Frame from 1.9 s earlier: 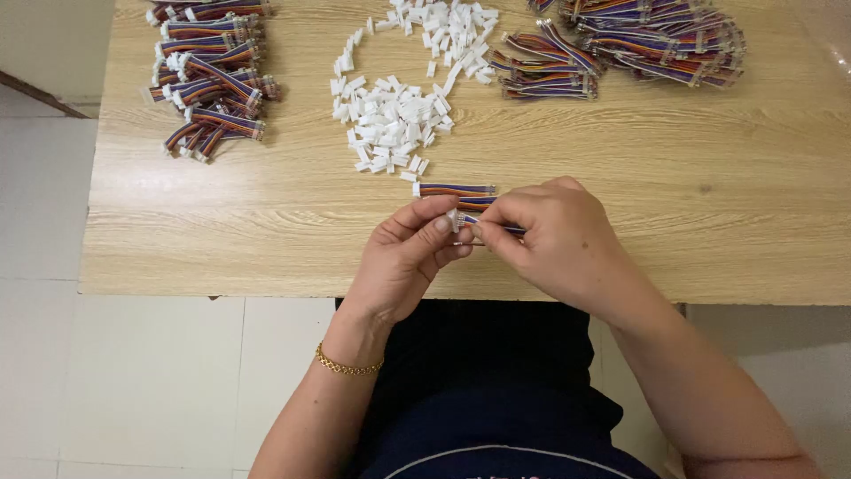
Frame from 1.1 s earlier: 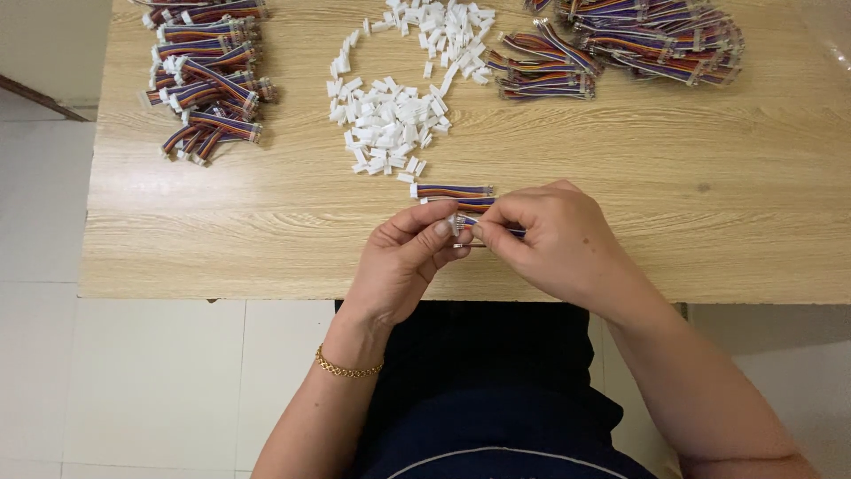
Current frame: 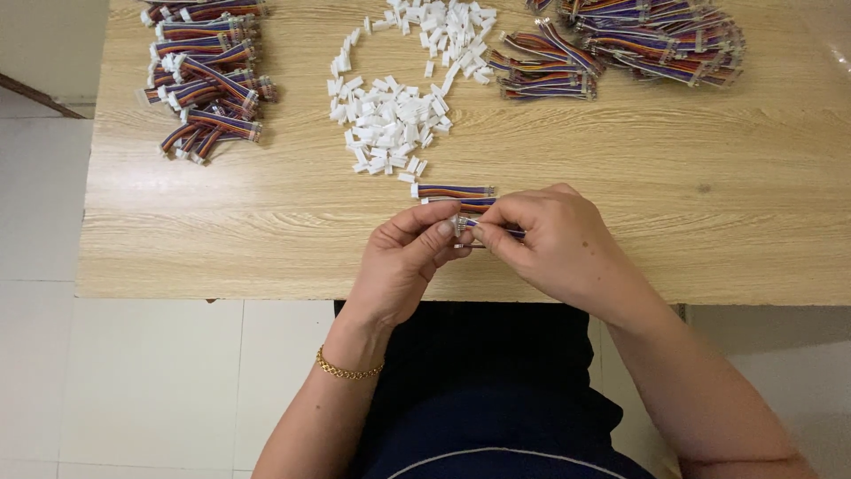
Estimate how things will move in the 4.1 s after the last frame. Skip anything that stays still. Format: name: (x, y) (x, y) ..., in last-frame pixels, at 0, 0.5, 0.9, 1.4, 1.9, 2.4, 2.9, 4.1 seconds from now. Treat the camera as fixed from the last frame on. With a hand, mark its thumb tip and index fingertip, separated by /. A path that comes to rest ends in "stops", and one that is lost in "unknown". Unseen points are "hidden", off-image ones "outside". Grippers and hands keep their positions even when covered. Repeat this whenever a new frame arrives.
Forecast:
multicolored wire harness with white connector: (492, 229) (493, 230) (495, 230) (496, 231) (494, 231) (491, 230) (489, 227) (513, 249)
left hand: (451, 226)/(456, 206) (452, 225)/(457, 206) (456, 226)/(461, 207) (458, 227)/(463, 207) (457, 226)/(462, 207) (455, 229)/(460, 211) (454, 225)/(459, 208) (471, 246)/(474, 223)
right hand: (481, 229)/(492, 237) (481, 228)/(491, 239) (485, 231)/(493, 242) (483, 230)/(495, 242) (486, 230)/(491, 233) (480, 230)/(487, 235) (479, 224)/(488, 231) (494, 251)/(504, 256)

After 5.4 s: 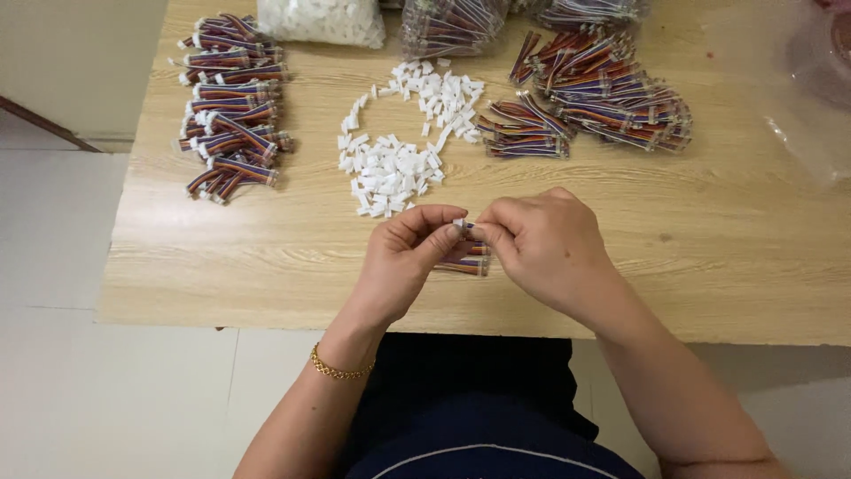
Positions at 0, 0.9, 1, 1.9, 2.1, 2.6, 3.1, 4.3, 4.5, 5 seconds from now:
multicolored wire harness with white connector: (476, 232) (455, 231) (457, 232) (456, 235) (456, 235) (451, 238) (452, 220) (461, 218) (460, 213) (461, 225)
left hand: (461, 229)/(465, 215) (440, 230)/(444, 215) (439, 228)/(444, 213) (439, 236)/(442, 220) (442, 236)/(444, 222) (440, 238)/(442, 225) (418, 219)/(420, 202) (421, 216)/(424, 221) (420, 219)/(424, 222) (441, 224)/(442, 223)
right hand: (483, 227)/(488, 235) (456, 227)/(466, 235) (457, 229)/(466, 234) (457, 232)/(470, 239) (455, 230)/(468, 238) (451, 233)/(463, 242) (457, 221)/(453, 225) (475, 236)/(474, 250) (467, 228)/(468, 236) (450, 231)/(450, 232)

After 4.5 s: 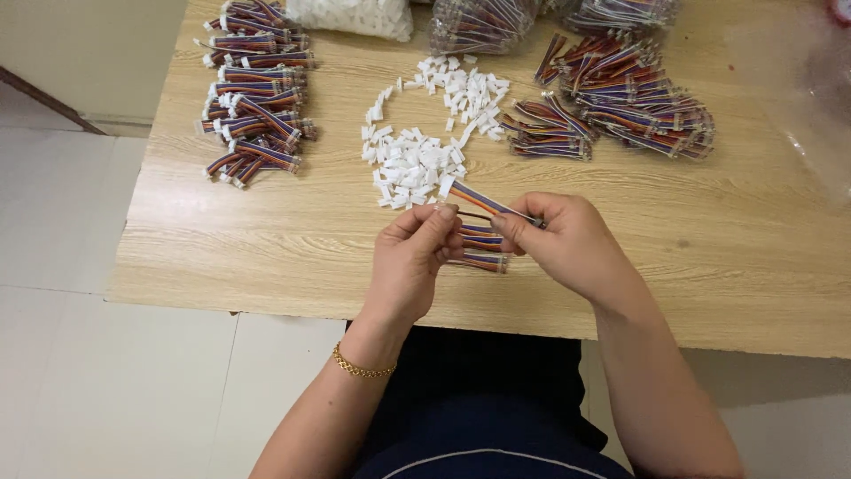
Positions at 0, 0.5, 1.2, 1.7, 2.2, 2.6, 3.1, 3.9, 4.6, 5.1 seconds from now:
multicolored wire harness with white connector: (491, 206) (494, 217) (503, 222) (486, 229) stops
left hand: (448, 211)/(451, 214) (473, 215)/(473, 214) (448, 215)/(453, 216) (455, 217)/(461, 209) (452, 227)/(459, 215) (451, 226)/(460, 215) (449, 225)/(457, 212) (449, 228)/(460, 218) (456, 232)/(460, 218) (466, 231)/(466, 218)
right hand: (499, 220)/(498, 229) (482, 223)/(481, 224) (486, 226)/(489, 234) (478, 243)/(482, 244) (487, 241)/(493, 249) stops

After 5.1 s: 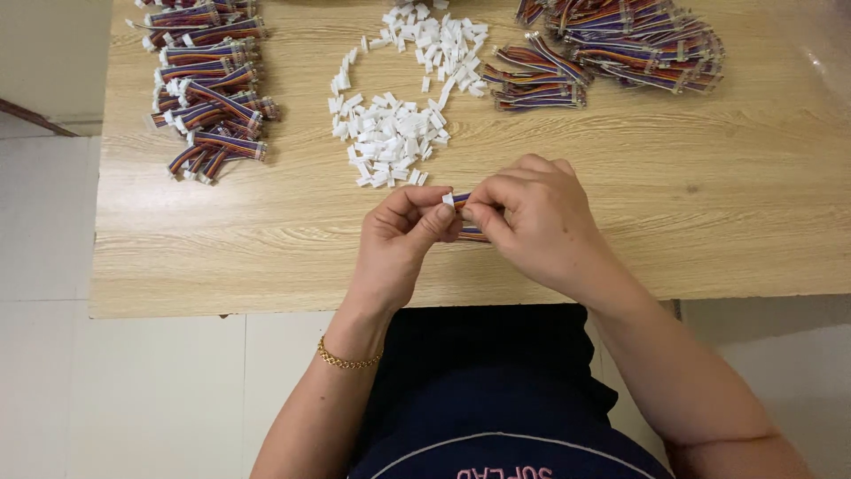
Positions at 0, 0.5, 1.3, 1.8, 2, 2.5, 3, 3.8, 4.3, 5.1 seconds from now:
multicolored wire harness with bare terminals: (558, 59) (558, 59) (554, 61) (573, 15) (577, 48) (564, 41) (602, 0) (483, 139) (476, 150) (492, 149)
left hand: (449, 206)/(448, 190) (427, 201)/(422, 183) (432, 191)/(434, 174) (427, 166)/(419, 137) (436, 160)/(436, 130) (519, 107)/(477, 56) (535, 38)/outside (471, 164)/(480, 161) (478, 169)/(482, 169) (488, 168)/(493, 173)
right hand: (471, 211)/(477, 218) (513, 145)/(508, 130) (567, 78)/(573, 82) (616, 28)/(611, 4) (592, 67)/(585, 47) (599, 39)/(594, 10) outside (490, 102)/(496, 54) (482, 122)/(488, 72) (504, 123)/(496, 83)

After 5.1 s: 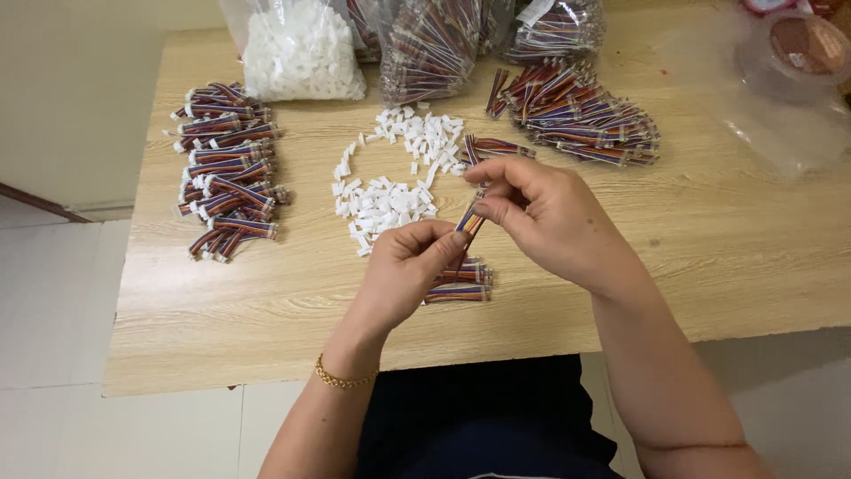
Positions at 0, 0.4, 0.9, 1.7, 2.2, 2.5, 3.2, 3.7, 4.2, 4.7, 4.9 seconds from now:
multicolored wire harness with bare terminals: (469, 224) (469, 220) (470, 247) (464, 252) (459, 230) (457, 232) (459, 235) (457, 237) (460, 241) (454, 255) (453, 256)
left hand: (468, 238)/(473, 242) (448, 233)/(457, 243) (462, 245)/(467, 249) (451, 253)/(456, 255) (460, 236)/(454, 223) (450, 228)/(451, 232) (446, 232)/(451, 236) (441, 233)/(448, 238) (432, 235)/(433, 222) (439, 254)/(438, 252) (435, 253)/(435, 252)
right hand: (476, 204)/(467, 175) (489, 199)/(486, 169) (477, 242)/(478, 244) (471, 249)/(476, 257) (461, 229)/(465, 238) (457, 234)/(454, 243) (454, 239)/(449, 244) (453, 240)/(451, 248) (466, 239)/(461, 248) (467, 252)/(475, 261) (465, 252)/(474, 261)

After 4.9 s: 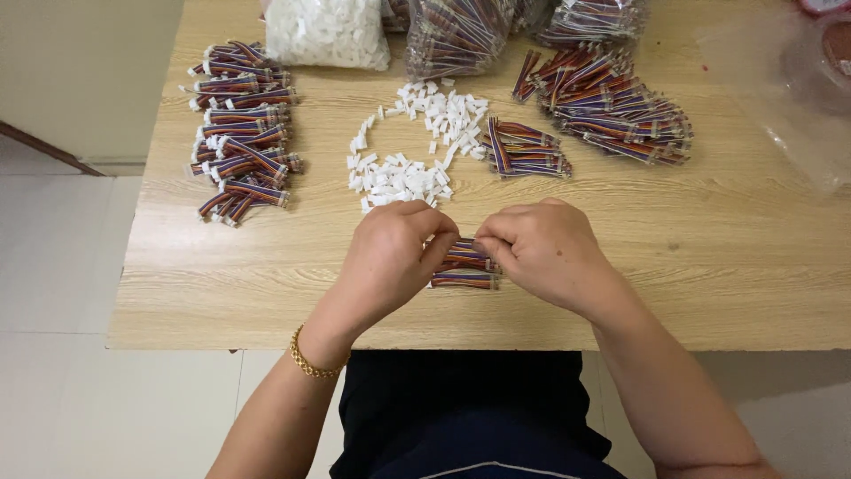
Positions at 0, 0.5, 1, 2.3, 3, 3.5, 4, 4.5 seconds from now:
multicolored wire harness with bare terminals: (468, 241) (472, 244) (480, 222) (479, 219) (475, 223) (474, 223) (470, 226) (468, 229)
left hand: (449, 237)/(450, 236) (454, 244)/(453, 246) (457, 224)/(457, 208) (469, 218)/(472, 216) (460, 214)/(466, 217) (446, 209)/(468, 214) (447, 211)/(457, 219) (450, 214)/(459, 231)
right hand: (480, 238)/(488, 248) (479, 244)/(491, 255) (485, 222)/(482, 236) (475, 223)/(468, 229) (473, 226)/(469, 231) (477, 226)/(469, 234) (466, 225)/(460, 235) (467, 229)/(463, 241)

